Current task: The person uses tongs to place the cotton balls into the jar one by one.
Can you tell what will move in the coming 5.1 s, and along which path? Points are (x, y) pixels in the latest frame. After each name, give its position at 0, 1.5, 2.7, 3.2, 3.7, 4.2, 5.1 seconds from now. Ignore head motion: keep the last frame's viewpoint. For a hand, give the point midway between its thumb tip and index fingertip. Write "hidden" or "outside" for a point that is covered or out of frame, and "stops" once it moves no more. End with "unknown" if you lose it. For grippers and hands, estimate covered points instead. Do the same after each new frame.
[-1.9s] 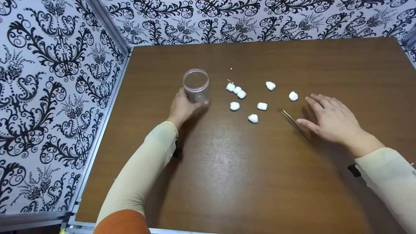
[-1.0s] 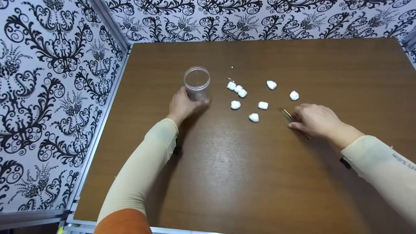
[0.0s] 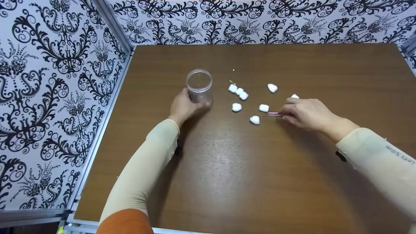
metal tweezers: (278, 114) (269, 112) (222, 70) (212, 77) (224, 77) (280, 100) (280, 105)
white cotton ball: (255, 120) (255, 116) (208, 76) (198, 82) (205, 90) stops
right hand: (283, 118) (275, 114) (227, 72) (217, 79) (230, 79) (283, 103) (285, 108)

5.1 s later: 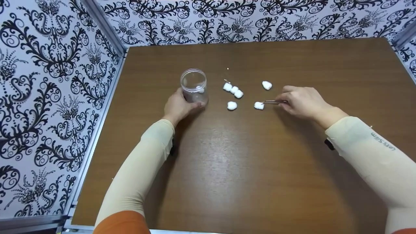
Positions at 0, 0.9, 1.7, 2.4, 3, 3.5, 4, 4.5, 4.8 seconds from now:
metal tweezers: (275, 102) (273, 103) (275, 98) (272, 92) (245, 74) (216, 68) (209, 74) (212, 74) (236, 74)
white cotton ball: (259, 105) (259, 105) (261, 100) (258, 95) (231, 78) (203, 73) (196, 79) (200, 96) (200, 96)
right hand: (280, 104) (279, 107) (282, 100) (278, 94) (251, 76) (223, 69) (215, 74) (219, 75) (242, 75)

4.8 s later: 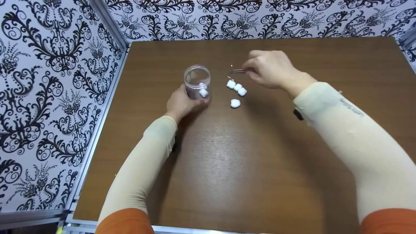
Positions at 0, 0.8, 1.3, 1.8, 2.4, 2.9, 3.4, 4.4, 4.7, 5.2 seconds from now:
metal tweezers: (241, 71) (308, 89) (307, 91) (307, 94) (307, 90) (301, 86) (277, 78) (227, 64) (218, 67) (214, 73)
white cotton ball: (294, 94) (294, 94) (294, 94) (294, 94) (294, 92) (287, 88) (263, 80) (215, 68) (206, 71) (202, 79)
right hand: (247, 73) (314, 93) (315, 96) (312, 97) (314, 94) (308, 89) (282, 80) (233, 65) (224, 68) (219, 73)

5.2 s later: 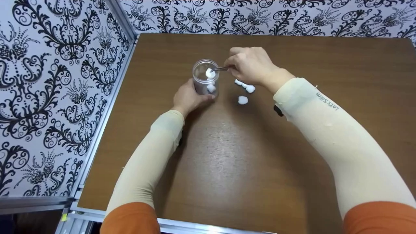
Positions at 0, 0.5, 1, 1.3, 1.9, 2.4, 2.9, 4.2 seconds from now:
metal tweezers: (223, 68) (247, 63) (297, 78) (299, 81) (293, 81) (293, 82) (294, 80) (269, 69)
white cotton ball: (210, 73) (204, 93) stops
white cotton ball: (281, 82) (281, 82) (281, 82) (281, 82) (281, 82) (281, 82) (282, 81) (255, 71)
right hand: (228, 69) (253, 66) (303, 80) (306, 83) (299, 84) (298, 86) (300, 84) (276, 71)

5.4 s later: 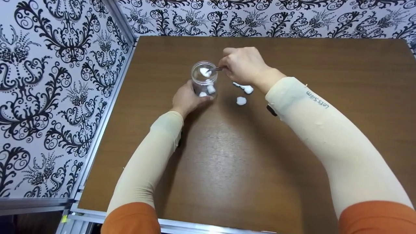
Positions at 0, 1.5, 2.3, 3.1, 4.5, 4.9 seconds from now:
metal tweezers: (218, 69) (253, 68) (263, 83) (259, 86) (244, 62) (225, 61)
white cotton ball: (205, 72) (206, 90) stops
white cotton ball: (248, 90) (248, 90) (248, 90) (247, 90) (230, 67) (212, 66)
right hand: (224, 70) (260, 71) (272, 86) (266, 88) (250, 63) (232, 63)

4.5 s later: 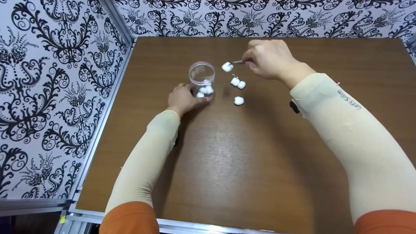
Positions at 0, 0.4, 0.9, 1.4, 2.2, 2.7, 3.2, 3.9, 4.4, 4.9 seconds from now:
metal tweezers: (240, 62) (222, 61) (219, 67) (237, 71) (256, 95) (252, 97) (252, 98) (256, 94) (257, 85) (239, 67)
white cotton ball: (228, 67) (209, 66) (208, 85) hidden hidden hidden hidden hidden hidden hidden
white cotton ball: (239, 101) (239, 101) (239, 101) (239, 101) (239, 101) (239, 101) (239, 101) (243, 98) (243, 89) (225, 71)
right hand: (247, 63) (229, 63) (226, 69) (243, 72) (262, 97) (258, 99) (258, 99) (262, 96) (263, 87) (246, 69)

